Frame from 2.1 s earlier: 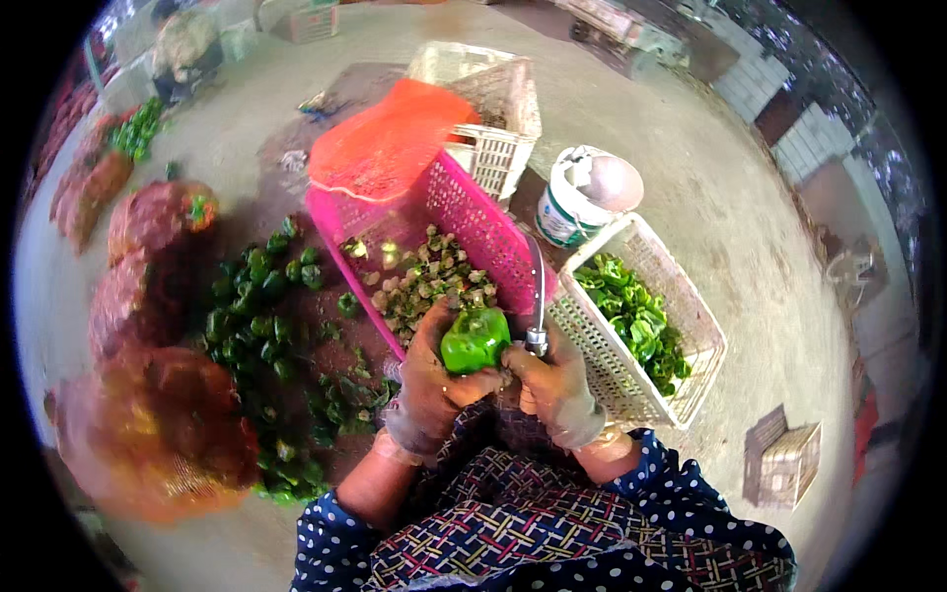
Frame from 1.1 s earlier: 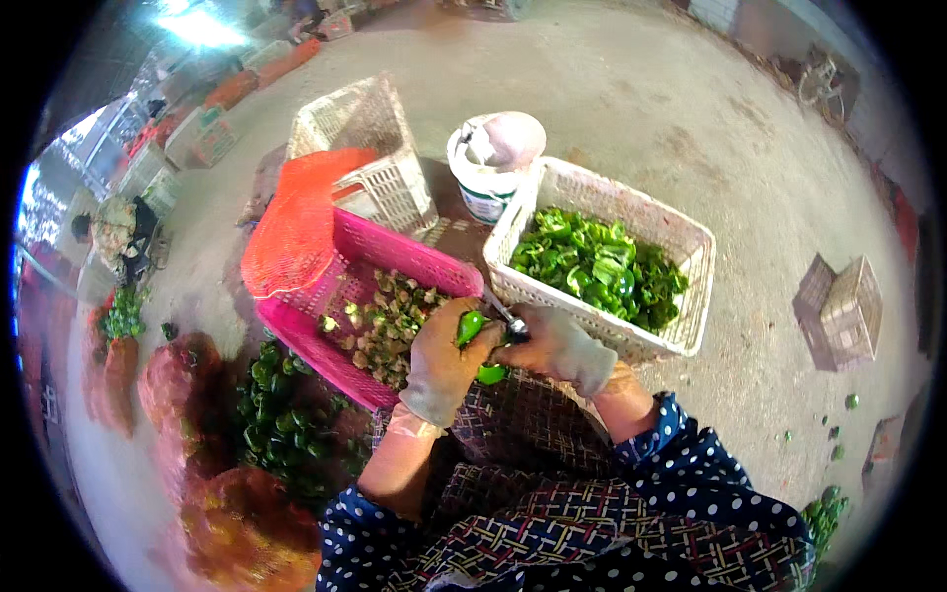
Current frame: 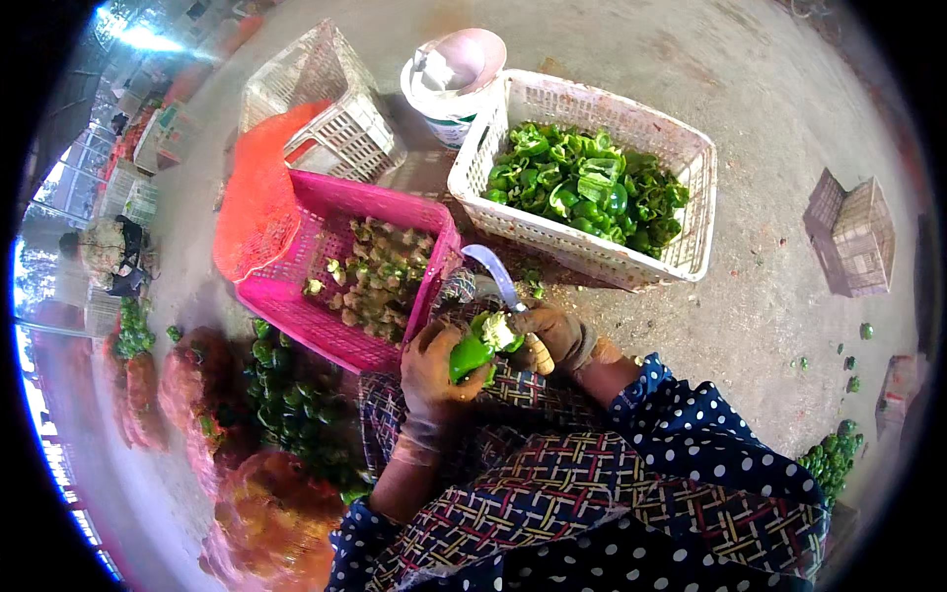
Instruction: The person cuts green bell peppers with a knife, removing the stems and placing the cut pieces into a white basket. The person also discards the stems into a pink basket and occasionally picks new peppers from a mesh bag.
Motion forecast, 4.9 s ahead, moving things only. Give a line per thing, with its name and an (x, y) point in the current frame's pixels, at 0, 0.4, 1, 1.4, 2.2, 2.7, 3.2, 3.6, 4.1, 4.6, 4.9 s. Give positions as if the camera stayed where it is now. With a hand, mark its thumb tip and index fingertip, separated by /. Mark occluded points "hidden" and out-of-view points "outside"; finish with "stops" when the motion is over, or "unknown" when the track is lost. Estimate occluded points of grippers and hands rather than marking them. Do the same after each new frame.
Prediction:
curved knife with wooden handle: (507, 296) (564, 281) (524, 221) (469, 240) (399, 278) (415, 231) (388, 279) (407, 267) (436, 220) (358, 287) (358, 312)
green bell pepper: (482, 345) (534, 325) (497, 262) (448, 284) (397, 300) (384, 282) (387, 320) (394, 299) (401, 256) hidden hidden
left hand: (485, 367)/(464, 335) (481, 343)/(467, 304) (488, 278)/(489, 267) (426, 282)/(432, 271) (421, 304)/(409, 283) (367, 286)/(365, 278) (401, 320)/(383, 294) (392, 309)/(381, 298) (392, 270)/(384, 250) (343, 414)/(327, 398) (403, 459)/(398, 453)
right hand: (523, 323)/(488, 324) (582, 299)/(528, 288) (513, 261)/(504, 250) (461, 295)/(456, 269) (413, 305)/(413, 287) (400, 270)/(399, 256) (390, 317)/(382, 299) (397, 284)/(386, 286) (408, 247)/(412, 233) (356, 308)/(358, 286) (352, 312)/(357, 304)

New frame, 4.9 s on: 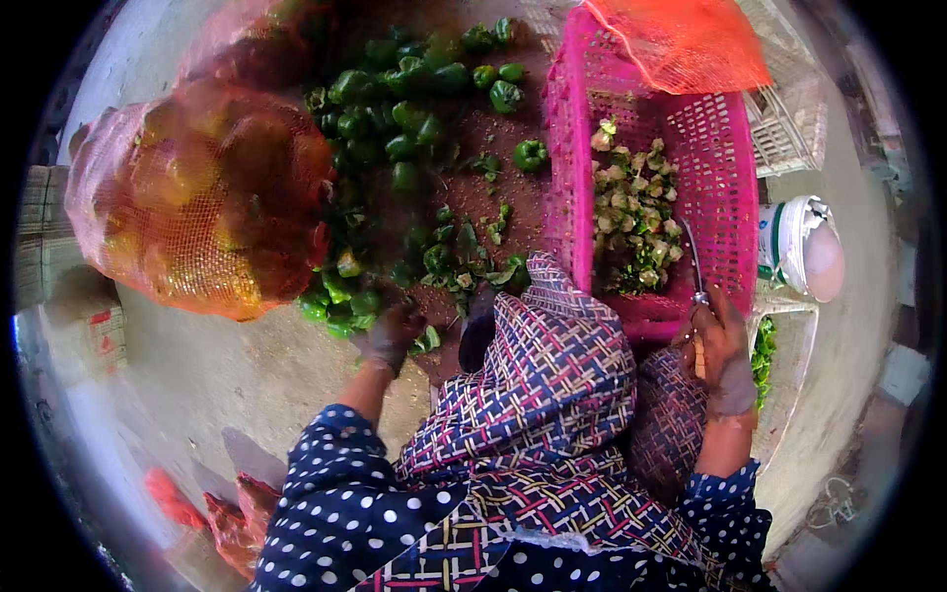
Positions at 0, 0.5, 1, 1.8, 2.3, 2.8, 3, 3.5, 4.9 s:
curved knife with wooden handle: (698, 292) (718, 273) (661, 243) (764, 421) (813, 422) (809, 417) (812, 423) (801, 410) (775, 439)
green bell pepper: hidden hidden (593, 257) (723, 435) (786, 409) (788, 399) (802, 418) (793, 380) (747, 436)
left hand: (424, 313)/(423, 299) (531, 270)/(531, 252) (593, 300)/(591, 214) (714, 494)/(746, 387) (791, 414)/(792, 354) (781, 394)/(783, 351) (812, 425)/(815, 385) (812, 337)/(806, 351) (767, 433)/(763, 408)
right hand: (708, 296)/(696, 277) (705, 293)/(711, 275) (646, 290)/(649, 243) (708, 472)/(733, 401) (782, 450)/(800, 398) (773, 440)/(806, 393) (784, 443)/(813, 395) (782, 401)/(789, 385) (758, 441)/(762, 421)

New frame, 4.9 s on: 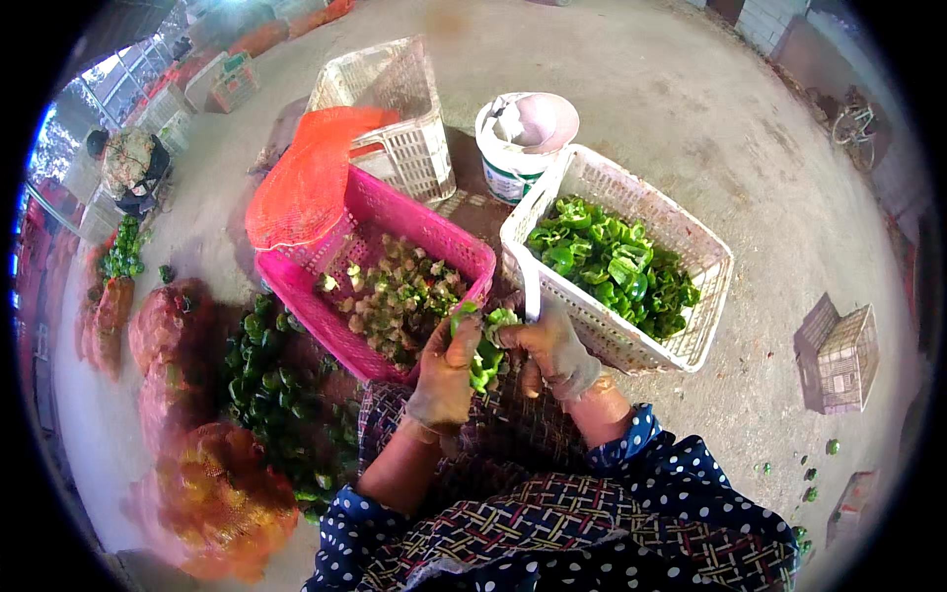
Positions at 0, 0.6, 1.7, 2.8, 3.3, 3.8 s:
curved knife with wooden handle: (531, 303) (519, 322) (373, 295) (322, 313) (366, 353) (399, 366)
green bell pepper: (484, 343) (494, 267) hidden hidden hidden hidden
green bell pepper: hidden hidden hidden (318, 353) (327, 347) (364, 341)
left hand: (483, 325)/(483, 310) (500, 261)/(484, 233) (428, 511)/(426, 512) (322, 373)/(311, 335) (344, 368)/(319, 329) (382, 365)/(347, 322)
right hand: (496, 333)/(492, 317) (507, 305)/(497, 311) (378, 315)/(374, 314) (324, 338)/(325, 333) (373, 386)/(368, 369) (407, 406)/(400, 377)

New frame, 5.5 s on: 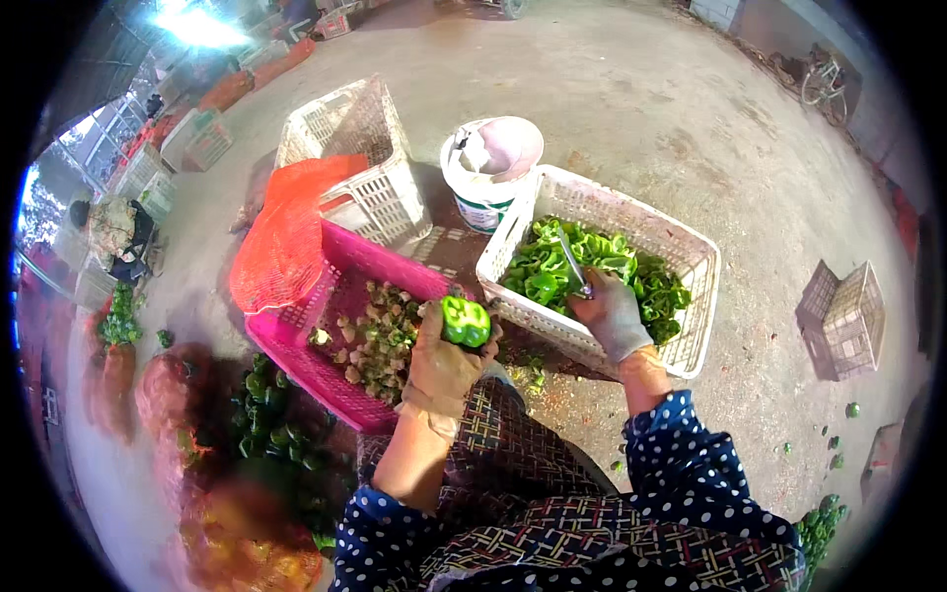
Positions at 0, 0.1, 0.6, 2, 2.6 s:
curved knife with wooden handle: (574, 266) (548, 282) (460, 377) (458, 364) (482, 386)
green bell pepper: (465, 321) (474, 336) (443, 410) (443, 409) (463, 439)
left hand: (431, 301)/(459, 294) (449, 323)/(469, 306) (442, 425)/(429, 394) (431, 411)/(425, 399) (451, 434)/(452, 417)
right hand: (561, 304)/(568, 289) (534, 318)/(533, 308) (455, 417)/(451, 388) (437, 417)/(435, 389) (464, 428)/(458, 407)

